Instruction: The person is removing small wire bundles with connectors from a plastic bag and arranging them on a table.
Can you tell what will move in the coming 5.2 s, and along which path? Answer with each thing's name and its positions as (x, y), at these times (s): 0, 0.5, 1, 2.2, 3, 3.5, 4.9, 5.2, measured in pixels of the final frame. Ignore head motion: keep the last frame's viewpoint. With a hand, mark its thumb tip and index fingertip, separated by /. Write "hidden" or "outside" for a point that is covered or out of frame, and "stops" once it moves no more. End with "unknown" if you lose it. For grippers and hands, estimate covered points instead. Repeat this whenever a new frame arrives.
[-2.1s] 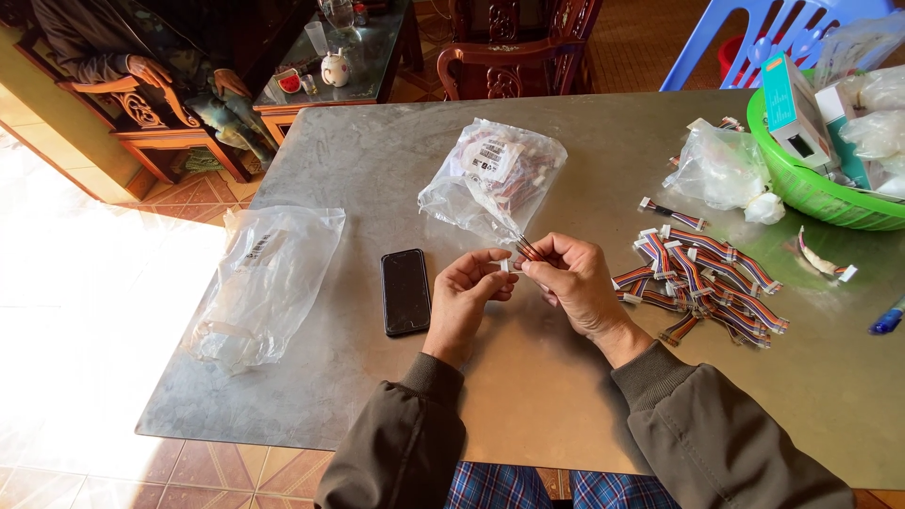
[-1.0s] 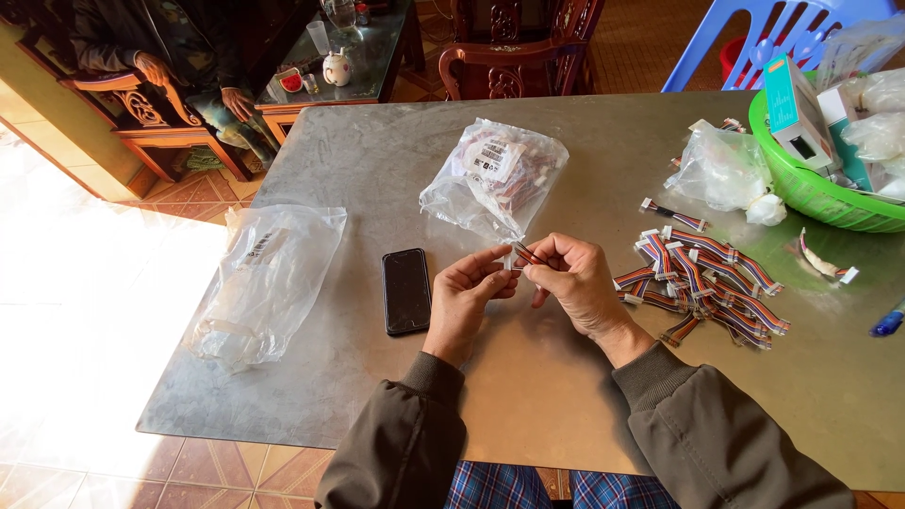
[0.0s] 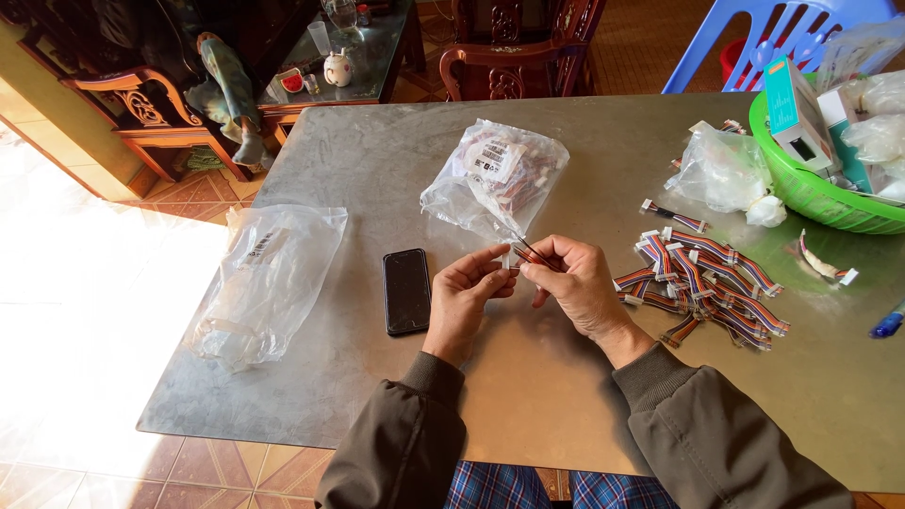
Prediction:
right hand: (523, 268)/(527, 268) (520, 269)/(523, 268) (521, 265)/(523, 266) (522, 266)/(524, 268) (525, 248)/(516, 262) (514, 269)/(515, 268) (521, 262)/(526, 264) (528, 263)/(530, 266)

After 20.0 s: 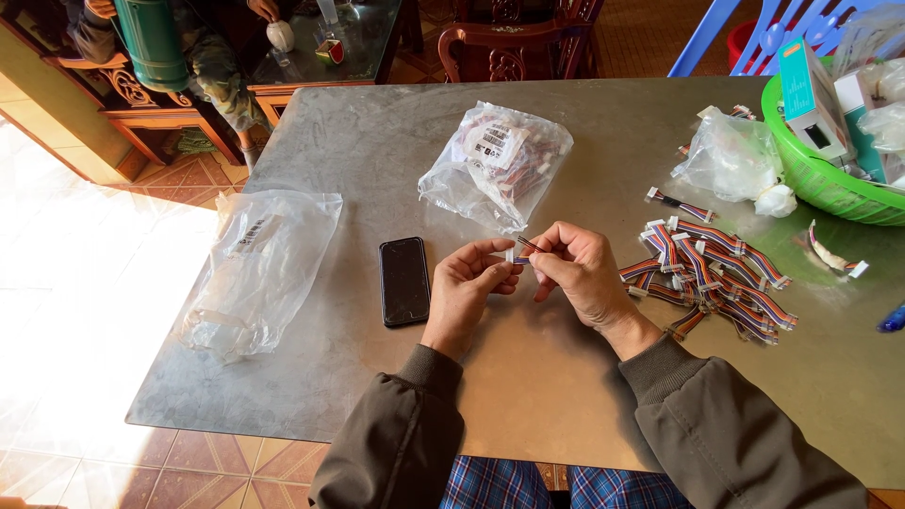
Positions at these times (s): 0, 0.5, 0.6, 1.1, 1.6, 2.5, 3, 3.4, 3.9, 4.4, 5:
right hand: (534, 260)/(540, 264) (532, 260)/(537, 262) (531, 257)/(535, 262) (528, 258)/(531, 260) (526, 257)/(530, 258) (524, 259)/(529, 260) (523, 252)/(521, 257) (519, 264)/(521, 266) (520, 264)/(522, 264) (528, 256)/(529, 258) (535, 258)/(536, 262)

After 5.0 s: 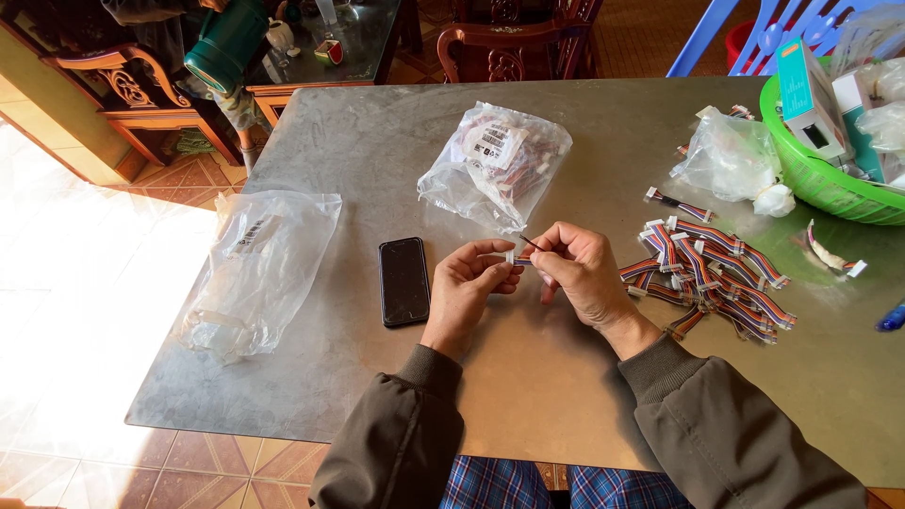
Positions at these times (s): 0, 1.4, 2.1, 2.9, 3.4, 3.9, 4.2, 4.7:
right hand: (534, 258)/(535, 262) (526, 259)/(529, 262) (522, 260)/(527, 260) (521, 257)/(525, 259) (516, 262)/(514, 259) (517, 265)/(520, 267) (521, 258)/(522, 260) (534, 254)/(534, 260)

